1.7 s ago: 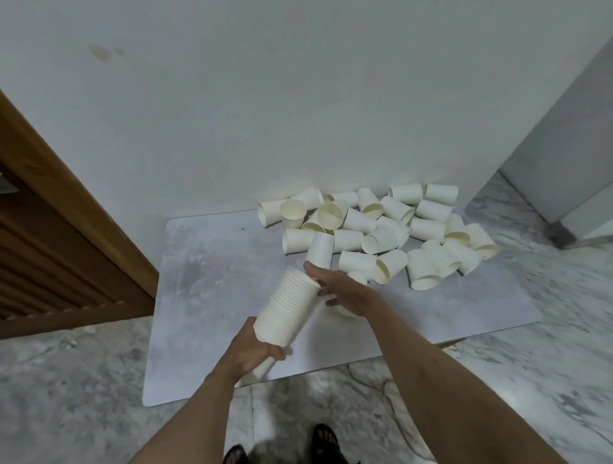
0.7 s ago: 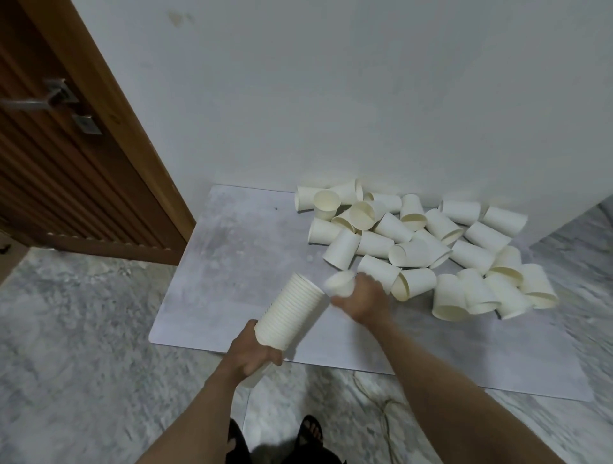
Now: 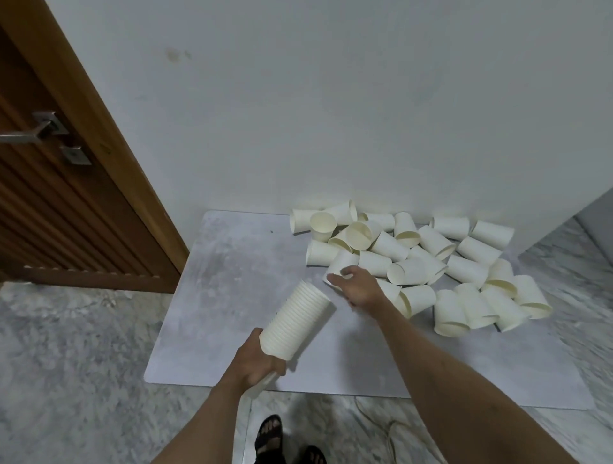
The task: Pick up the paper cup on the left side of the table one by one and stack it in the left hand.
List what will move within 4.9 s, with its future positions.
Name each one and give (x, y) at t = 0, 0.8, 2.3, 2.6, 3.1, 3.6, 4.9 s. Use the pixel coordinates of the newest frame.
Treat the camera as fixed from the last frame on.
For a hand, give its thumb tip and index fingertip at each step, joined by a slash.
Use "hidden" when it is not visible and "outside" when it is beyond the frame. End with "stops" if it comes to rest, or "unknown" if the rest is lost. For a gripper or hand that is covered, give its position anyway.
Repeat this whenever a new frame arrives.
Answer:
tall stack of white paper cups: (292, 327) (276, 310) (307, 302) (296, 306) (298, 321) (298, 314) (156, 339)
white paper cup: (388, 292) (388, 292) (388, 292) (368, 291) (349, 274) hidden hidden
left hand: (280, 373)/(273, 352) (260, 340)/(257, 314) (306, 338)/(294, 314) (296, 342)/(286, 319) (301, 363)/(287, 339) (307, 355)/(289, 327) (169, 362)/(155, 336)
right hand: (325, 275)/(335, 279) (341, 296)/(330, 286) (374, 291)/(384, 274) (374, 295)/(368, 271) (347, 288)/(347, 258) (305, 268)/(293, 233) (126, 373)/(130, 306)

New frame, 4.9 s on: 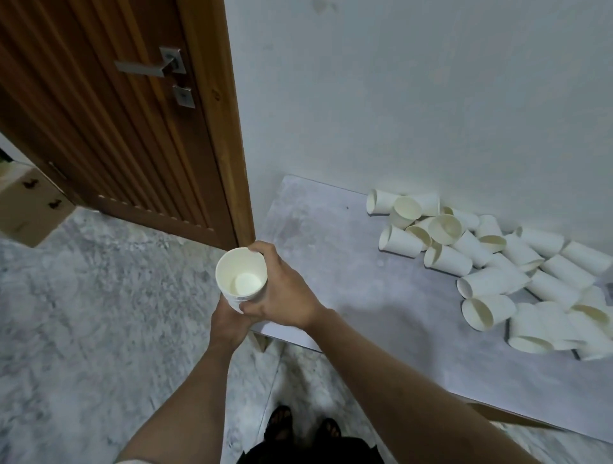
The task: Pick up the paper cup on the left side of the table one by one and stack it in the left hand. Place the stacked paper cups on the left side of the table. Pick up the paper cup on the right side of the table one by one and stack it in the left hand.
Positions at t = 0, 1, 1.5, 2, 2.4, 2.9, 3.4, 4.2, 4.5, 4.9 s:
tall stack of white paper cups: (242, 284) (234, 299) stops
shorter stack of white paper cups: (483, 284) (483, 284) (483, 284) (492, 282) (484, 295) (455, 291) (421, 277) (406, 291) (405, 297) (448, 302)
white paper cup: (488, 312) (488, 312) (488, 312) (480, 328) (496, 300) (516, 263) hidden hidden hidden hidden
white paper cup: (529, 328) (529, 328) (529, 328) (529, 328) (529, 328) (529, 328) (529, 328) (432, 313) (465, 285) hidden
left hand: (267, 307)/(245, 281) (303, 365)/(297, 364) (463, 312)/(447, 304) (513, 286)/(500, 268) (508, 304)/(494, 271) (488, 298)/(467, 275) (445, 285)/(428, 262) (426, 300)/(411, 274) (420, 310)/(410, 280) (461, 319)/(454, 289)
right hand: (240, 307)/(251, 247) (329, 295)/(338, 242) (515, 355)/(503, 317) (487, 339)/(474, 317) (492, 360)/(485, 328) (551, 251)/(565, 246) (466, 274)/(457, 274) (438, 324)/(445, 298) (472, 275)/(489, 270) (498, 296)/(491, 291)

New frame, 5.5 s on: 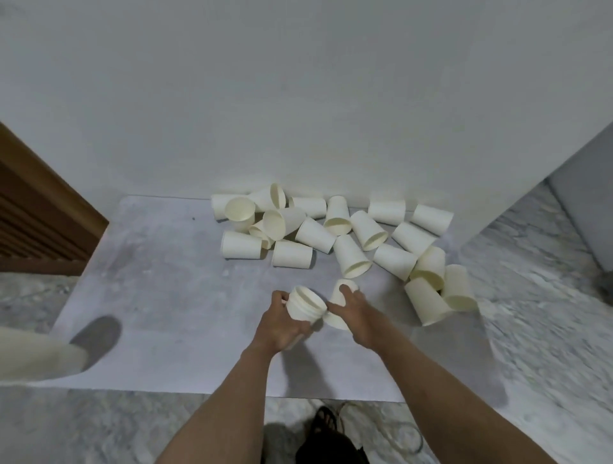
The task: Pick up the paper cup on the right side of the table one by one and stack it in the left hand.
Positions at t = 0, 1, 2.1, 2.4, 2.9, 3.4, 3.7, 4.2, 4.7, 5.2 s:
shorter stack of white paper cups: (305, 307) (383, 315) (373, 313) (392, 306) (408, 303) (454, 313) (437, 305) (412, 311) (420, 321) (412, 311)
white paper cup: (427, 301) (418, 292) (405, 291) (382, 306) hidden hidden hidden hidden hidden hidden
white paper cup: (459, 288) (459, 288) (459, 288) (459, 288) (455, 286) (472, 302) (437, 302) hidden hidden hidden
white paper cup: (429, 268) (429, 268) (429, 268) (429, 268) (429, 268) (429, 268) (429, 268) (433, 276) (434, 280) hidden
left hand: (313, 325)/(292, 301) (388, 335)/(368, 305) (372, 333)/(358, 304) (387, 329)/(382, 298) (402, 323)/(393, 293) (447, 334)/(439, 304) (433, 329)/(422, 300) (415, 328)/(394, 303) (427, 340)/(395, 319) (419, 333)/(386, 312)
right hand: (356, 321)/(326, 296) (401, 290)/(408, 290) (440, 294)/(438, 298) (404, 315)/(403, 324) (475, 301)/(468, 276) (505, 298)/(497, 301) (445, 292)/(450, 302) (447, 290)/(424, 267) (433, 272)/(436, 256) (415, 273)/(409, 272)

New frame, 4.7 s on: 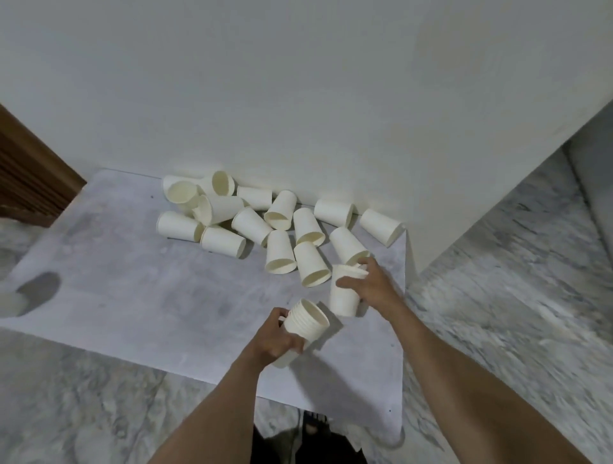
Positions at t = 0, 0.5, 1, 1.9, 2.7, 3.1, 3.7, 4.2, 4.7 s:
shorter stack of white paper cups: (303, 326) (295, 314) (304, 311) (313, 312) (256, 309) (269, 293) (325, 270) (343, 256) (344, 257)
white paper cup: (311, 264) (311, 264) (311, 264) (311, 264) (303, 272) (288, 270) hidden hidden hidden
white paper cup: (349, 246) (349, 246) (343, 248) (321, 295) hidden hidden hidden hidden hidden
white paper cup: (380, 227) (380, 227) (380, 227) (380, 227) (380, 227) (380, 227) (380, 227) (378, 225) (363, 230)
left hand: (305, 346)/(293, 320) (298, 338)/(284, 312) (302, 334)/(289, 309) (316, 338)/(300, 311) (252, 329)/(244, 308) (265, 310)/(260, 289) (322, 287)/(316, 266) (343, 272)/(331, 255) (347, 272)/(332, 256)
right hand: (338, 280)/(354, 264) (306, 277)/(314, 275) (339, 261)/(364, 257) (324, 307)/(305, 278) (299, 278)/(318, 266) (286, 275)/(283, 261) (378, 236)/(384, 246) (371, 240)/(398, 228) (378, 242)/(365, 221)

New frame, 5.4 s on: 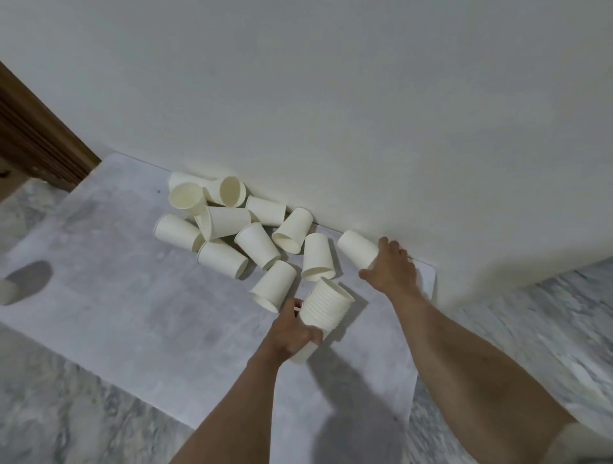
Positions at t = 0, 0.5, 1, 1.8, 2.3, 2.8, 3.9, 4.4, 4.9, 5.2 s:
shorter stack of white paper cups: (323, 310) (328, 321) (291, 330) (247, 364) (201, 370) (220, 348) (140, 309) (116, 301) (128, 271) (130, 264)
white paper cup: (358, 249) (364, 283) hidden hidden hidden hidden hidden hidden hidden hidden
white paper cup: (318, 256) (318, 256) (313, 261) (303, 310) (222, 316) hidden hidden hidden hidden hidden
white paper cup: (274, 286) (274, 286) (274, 286) (274, 286) (274, 286) (264, 293) (168, 271) hidden hidden hidden
white paper cup: (225, 222) (225, 222) (225, 222) (225, 222) (225, 222) (225, 222) (225, 222) (225, 222) (215, 222) (196, 198)
left hand: (323, 338)/(308, 310) (328, 349)/(313, 317) (291, 360)/(277, 331) (245, 402)/(235, 360) (201, 408)/(193, 366) (220, 387)/(207, 350) (130, 349)/(143, 314) (104, 339)/(120, 305) (116, 301)/(131, 277) (115, 294)/(133, 270)
right hand: (360, 272)/(382, 247) (380, 283)/(361, 257) (323, 270)/(300, 253) (281, 320)/(307, 279) (202, 330)/(223, 309) (268, 298)/(253, 274) (130, 283)/(164, 258) (156, 236)/(183, 213) (211, 234)/(197, 201) (164, 193)/(191, 163)

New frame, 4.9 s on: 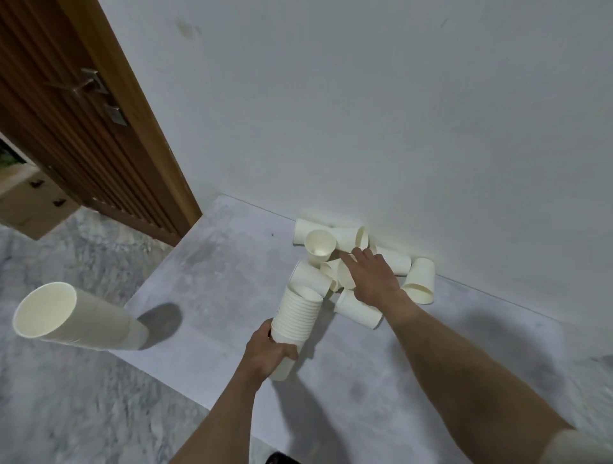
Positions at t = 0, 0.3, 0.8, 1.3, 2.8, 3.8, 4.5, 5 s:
shorter stack of white paper cups: (295, 321) (297, 314) (265, 316) (248, 306) (258, 283) (264, 269) (275, 281) (282, 352)
white paper cup: (350, 271) (349, 249) (283, 289) hidden hidden hidden hidden hidden
white paper cup: (310, 277) (310, 277) (301, 289) (291, 301) hidden hidden hidden hidden
white paper cup: (320, 246) (320, 246) (320, 246) (320, 246) (303, 228) hidden hidden hidden
white paper cup: (306, 231) (306, 231) (306, 231) (306, 231) (306, 231) (297, 243) (287, 252) hidden
white paper cup: (358, 309) (358, 309) (358, 309) (358, 309) (358, 309) (358, 309) (358, 309) (339, 414)
left hand: (297, 354)/(289, 326) (296, 347)/(292, 319) (258, 352)/(260, 319) (243, 336)/(242, 312) (251, 311)/(252, 288) (258, 293)/(255, 277) (269, 312)/(266, 290) (270, 396)/(270, 360)
right hand: (360, 284)/(344, 251) (341, 247)/(356, 218) (260, 275)/(274, 285) (296, 305)/(288, 282) (294, 216)/(305, 204) (298, 249)/(291, 228) (280, 238)/(287, 245) (355, 458)/(326, 399)

